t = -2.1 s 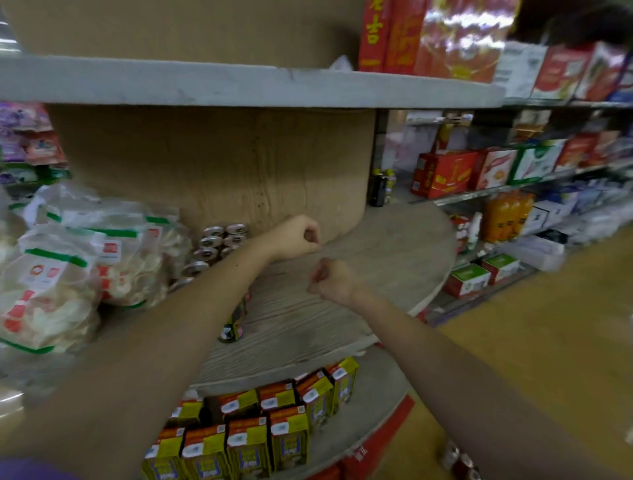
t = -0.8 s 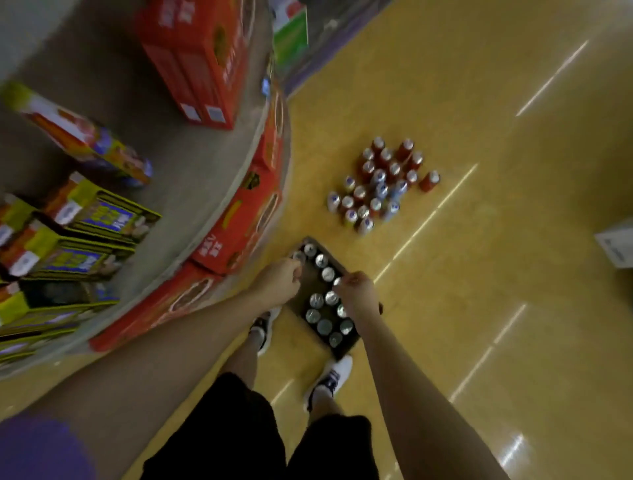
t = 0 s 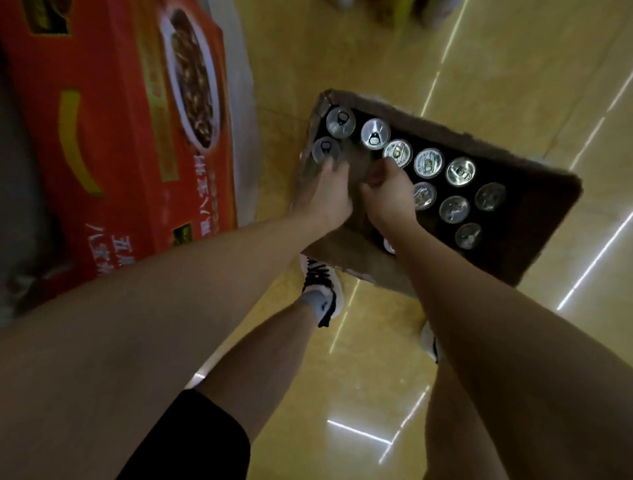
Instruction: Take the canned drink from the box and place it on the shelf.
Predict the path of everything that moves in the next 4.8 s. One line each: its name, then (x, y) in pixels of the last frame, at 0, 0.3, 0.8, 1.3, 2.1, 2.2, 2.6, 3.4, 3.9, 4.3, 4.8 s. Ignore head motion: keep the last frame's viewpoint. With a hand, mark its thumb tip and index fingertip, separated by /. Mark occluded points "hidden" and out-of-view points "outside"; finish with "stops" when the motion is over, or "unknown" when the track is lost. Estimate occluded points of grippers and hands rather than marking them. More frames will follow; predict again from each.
tall black and yellow drink can: (325, 151) (336, 169) (352, 196) (352, 281) hidden hidden hidden hidden hidden hidden hidden
left hand: (343, 197)/(344, 172) (329, 162)/(331, 123) (348, 210)/(337, 179) (342, 296)/(325, 234) unknown
right hand: (365, 186)/(372, 170) (363, 179)/(375, 164) (371, 223)/(374, 210) (390, 307)/(401, 263) unknown

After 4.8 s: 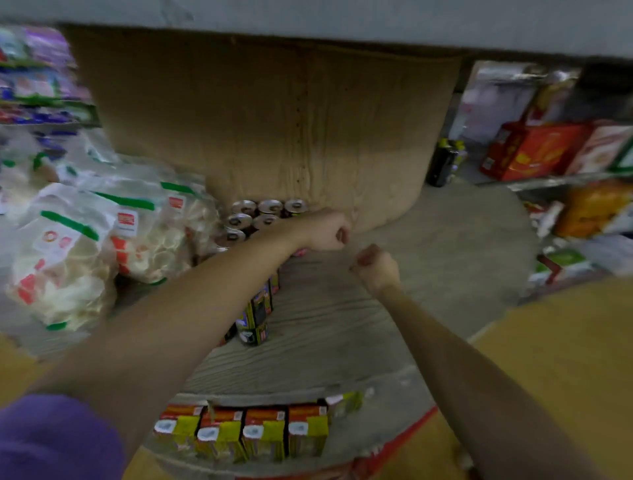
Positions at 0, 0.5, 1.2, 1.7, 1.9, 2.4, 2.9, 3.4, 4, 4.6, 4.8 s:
tall black and yellow drink can: outside outside outside outside outside outside outside outside (540, 464) (619, 398) (589, 374)
left hand: (339, 243)/(344, 245) (496, 349)/(502, 351) outside outside outside outside outside outside (556, 478)/(535, 451) outside/(625, 349) (622, 364)/(594, 317)
right hand: (352, 270)/(359, 263) (502, 373)/(511, 376) outside outside outside outside outside outside outside/(541, 471) (612, 440)/(593, 387) (582, 430)/(571, 386)

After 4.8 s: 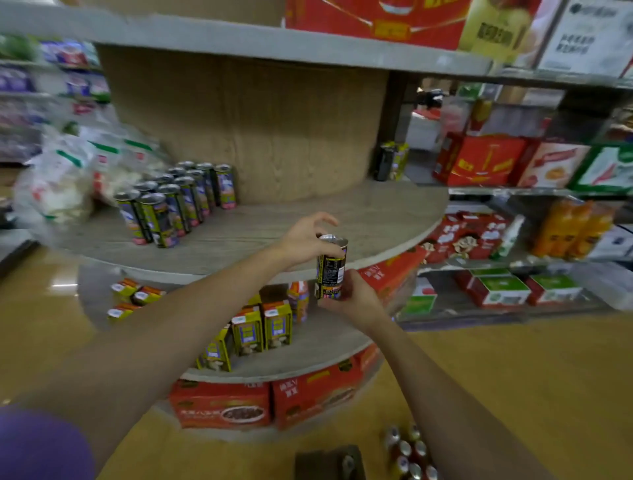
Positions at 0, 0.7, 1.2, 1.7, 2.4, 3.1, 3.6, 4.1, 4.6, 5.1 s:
tall black and yellow drink can: (330, 268) (220, 239) (206, 214) (219, 187) (219, 194) stops
left hand: (339, 257)/(338, 231) (237, 215)/(222, 209) (222, 184)/(215, 179) (215, 178)/(232, 166) (223, 178)/(207, 163) (217, 174)/(216, 176) (255, 225)/(260, 224) (314, 329)/(322, 326) (358, 414)/(359, 414) (350, 479)/(352, 476)
right hand: (322, 305)/(334, 284) (210, 260)/(228, 244) (193, 232)/(212, 219) (218, 212)/(221, 195) (207, 210)/(224, 198) (209, 209)/(228, 198) (276, 243)/(277, 241) (336, 357)/(340, 347) (393, 458)/(396, 457) outside

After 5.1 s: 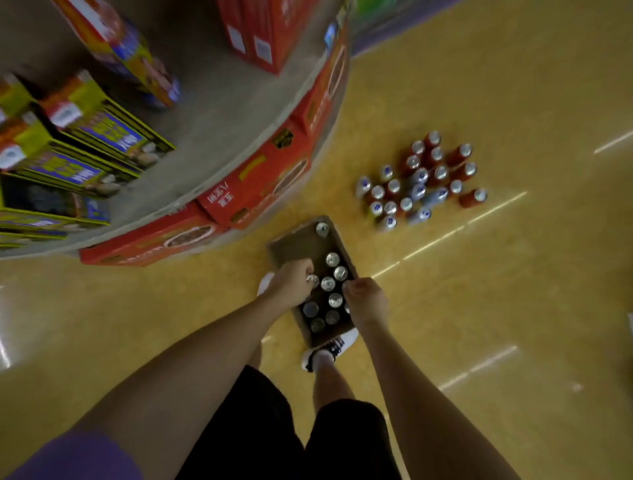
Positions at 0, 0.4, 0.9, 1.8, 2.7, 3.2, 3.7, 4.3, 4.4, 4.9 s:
tall black and yellow drink can: (322, 230) (322, 230) (324, 229) (308, 249) (312, 134) hidden hidden hidden hidden hidden
left hand: (311, 280)/(313, 275) (302, 255)/(305, 249) (317, 238)/(324, 223) (308, 255)/(305, 243) (356, 68)/(285, 93) unknown
right hand: (347, 291)/(349, 291) (332, 272)/(332, 274) (330, 253)/(335, 250) (324, 261)/(327, 253) (316, 180)/(320, 127) unknown

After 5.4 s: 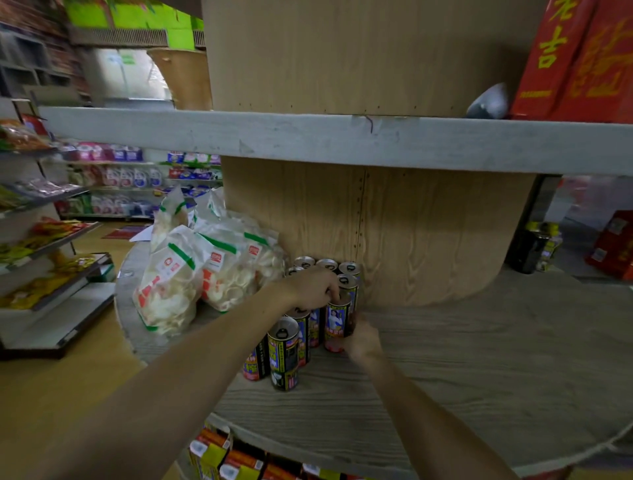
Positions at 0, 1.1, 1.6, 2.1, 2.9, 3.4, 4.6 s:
left hand: (327, 292)/(337, 298) (489, 474)/outside outside outside outside outside outside
right hand: (328, 345)/(339, 328) outside outside outside outside outside outside

